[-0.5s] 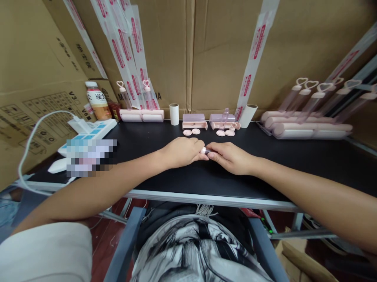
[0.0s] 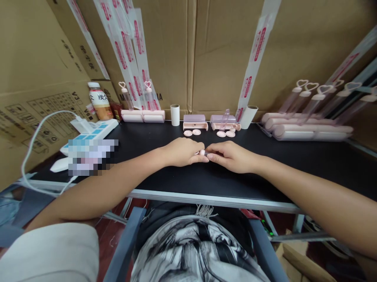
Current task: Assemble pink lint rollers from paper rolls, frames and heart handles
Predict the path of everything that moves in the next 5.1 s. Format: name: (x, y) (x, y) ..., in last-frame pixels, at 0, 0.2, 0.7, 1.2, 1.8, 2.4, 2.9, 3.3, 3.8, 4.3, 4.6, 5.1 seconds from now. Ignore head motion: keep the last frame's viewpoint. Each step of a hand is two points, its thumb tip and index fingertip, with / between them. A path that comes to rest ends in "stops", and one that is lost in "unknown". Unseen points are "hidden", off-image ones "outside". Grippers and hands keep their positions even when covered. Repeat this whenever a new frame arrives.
translucent purple handle with pink heart top: (210, 154) (209, 155) (212, 149) (212, 150) (214, 145) (214, 148) (213, 153) (213, 153) (212, 158) (211, 156) stops
left hand: (208, 160)/(198, 155) (207, 160)/(197, 153) (204, 155)/(198, 149) (203, 152)/(198, 151) (202, 135)/(195, 143) (203, 134)/(196, 149) (201, 133)/(195, 149) (201, 134)/(196, 147) (196, 160)/(192, 160) (195, 156)/(190, 155) (186, 130)/(183, 130) (171, 111)/(171, 109)
right hand: (207, 157)/(207, 160) (207, 158)/(206, 159) (210, 153)/(208, 153) (211, 154)/(207, 152) (212, 149)/(211, 147) (211, 152)/(209, 151) (211, 159)/(209, 155) (211, 159)/(209, 155) (211, 164)/(208, 158) (208, 160)/(203, 155) (209, 160)/(204, 154) (209, 155)/(205, 148)

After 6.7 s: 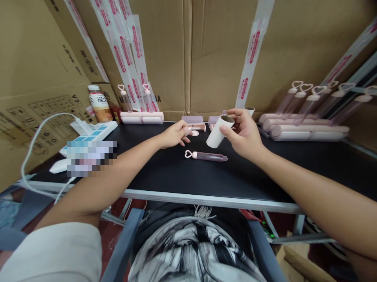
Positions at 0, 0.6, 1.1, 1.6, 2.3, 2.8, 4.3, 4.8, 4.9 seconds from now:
white paper roll: (220, 132) (217, 129) (214, 131) (219, 127) (225, 124) (207, 131) (207, 132) (212, 123) (215, 122)
round pink end cap: hidden (197, 145) (198, 146) (194, 179) (189, 151) (186, 135) (191, 131) (197, 118) (201, 116)
left hand: (190, 127)/(188, 131) (201, 145)/(196, 136) (202, 147)/(199, 136) (206, 150)/(199, 144) (198, 133)/(190, 132) (191, 110)/(200, 132) (189, 111)/(198, 123) (193, 121)/(185, 106) (202, 133)/(199, 115)
right hand: (220, 126)/(225, 115) (224, 122)/(228, 114) (220, 126)/(224, 117) (222, 124)/(228, 114) (233, 122)/(236, 107) (215, 143)/(219, 124) (211, 140)/(210, 128) (214, 132)/(216, 122) (213, 132)/(217, 123)

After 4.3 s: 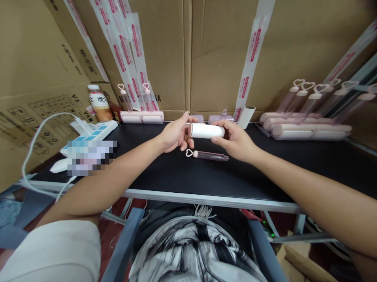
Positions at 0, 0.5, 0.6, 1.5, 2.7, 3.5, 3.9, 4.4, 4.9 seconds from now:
white paper roll: (207, 131) (212, 122) (215, 121) (178, 103) (186, 115) (186, 116) (191, 120) (203, 124) (204, 126)
round pink end cap: (191, 130) (197, 117) (201, 115) hidden hidden hidden hidden hidden hidden
round pink end cap: (195, 133) (195, 133) (195, 133) (194, 132) hidden hidden (215, 136) (216, 132) (218, 134)
left hand: (189, 111)/(199, 122) (193, 121)/(185, 105) (202, 132)/(199, 114) (171, 95)/(165, 95) (179, 109)/(174, 109) (180, 109)/(174, 110) (186, 115)/(182, 111) (202, 121)/(193, 112) (202, 126)/(194, 117)
right hand: (211, 139)/(211, 128) (214, 132)/(217, 122) (213, 131)/(217, 122) (198, 139)/(193, 138) (211, 140)/(209, 138) (210, 147)/(208, 146) (217, 112)/(209, 129) (221, 109)/(206, 127) (225, 105)/(209, 126)

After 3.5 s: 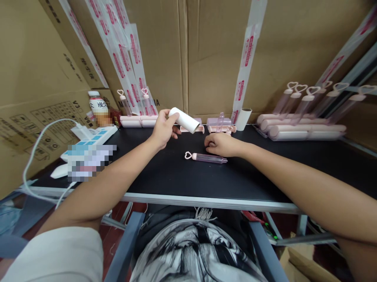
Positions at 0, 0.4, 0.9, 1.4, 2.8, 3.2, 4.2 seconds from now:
white paper roll: (184, 120) (189, 123) (201, 127) (202, 129) (195, 129) (211, 122) (219, 121)
round pink end cap: hidden (213, 138) (214, 135) (216, 137) (200, 120) (221, 117) (232, 110)
pink roller frame: (195, 130) hidden hidden hidden hidden hidden (189, 123)
left hand: (178, 114)/(173, 114) (185, 119)/(181, 115) (200, 124)/(191, 116) (200, 129)/(192, 121) (195, 142)/(194, 131) (210, 134)/(211, 118) (197, 117)/(192, 124)
right hand: (208, 149)/(206, 149) (214, 116)/(207, 132) (218, 112)/(204, 130) (222, 109)/(207, 129) (209, 137)/(204, 120) (222, 108)/(209, 117) (235, 101)/(208, 120)

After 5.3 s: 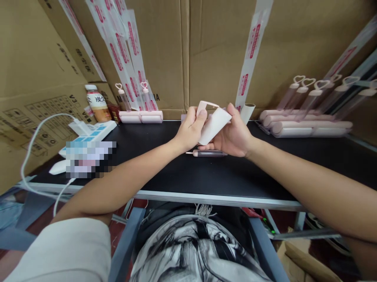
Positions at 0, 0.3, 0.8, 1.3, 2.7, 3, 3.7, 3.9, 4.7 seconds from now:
white paper roll: (214, 126) (215, 129) (213, 129) (215, 128) (211, 140) (210, 141) (209, 143) stops
pink roller frame: (203, 114) (205, 114) (203, 121) (206, 126) (205, 131) (204, 131) (199, 137) (198, 139) (197, 142)
left hand: (206, 107)/(204, 117) (218, 118)/(208, 113) (218, 140)/(211, 118) (215, 140)/(214, 120) (214, 130)/(214, 122) (217, 130)/(213, 123) (217, 132)/(211, 124) (216, 137)/(210, 125) (211, 128)/(212, 127)
right hand: (226, 103)/(198, 122) (224, 105)/(201, 120) (211, 121)/(209, 120) (213, 116)/(210, 122) (216, 108)/(199, 129) (215, 109)/(198, 128) (213, 110)/(194, 128) (213, 112)/(192, 128) (215, 113)/(190, 135)

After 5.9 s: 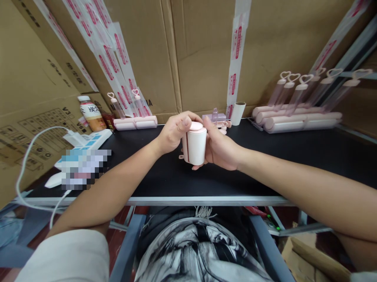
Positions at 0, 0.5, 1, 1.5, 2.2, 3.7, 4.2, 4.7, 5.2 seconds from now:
translucent purple handle with pink heart top: (181, 157) (181, 157) (181, 157) (196, 157) (194, 136) (197, 139) (197, 141) (197, 144) (199, 146)
white paper roll: (197, 146) (197, 127) (196, 119) (169, 117) (166, 119) (180, 124) (183, 125) (186, 128) (188, 129)
round pink end cap: (197, 130) (195, 108) hidden hidden hidden hidden hidden hidden hidden
pink roller frame: (186, 144) (186, 128) (188, 122) (179, 117) (174, 120) (185, 133) (188, 135) (189, 138) (191, 140)
left hand: (191, 122)/(200, 127) (197, 118)/(195, 109) unknown
right hand: (203, 115)/(181, 139) (203, 113)/(193, 126) (194, 130)/(191, 139) (193, 152)/(197, 156) (203, 140)/(196, 134) (194, 143)/(193, 141) (194, 144)/(193, 146) (194, 147)/(197, 151) (194, 149)/(197, 152)

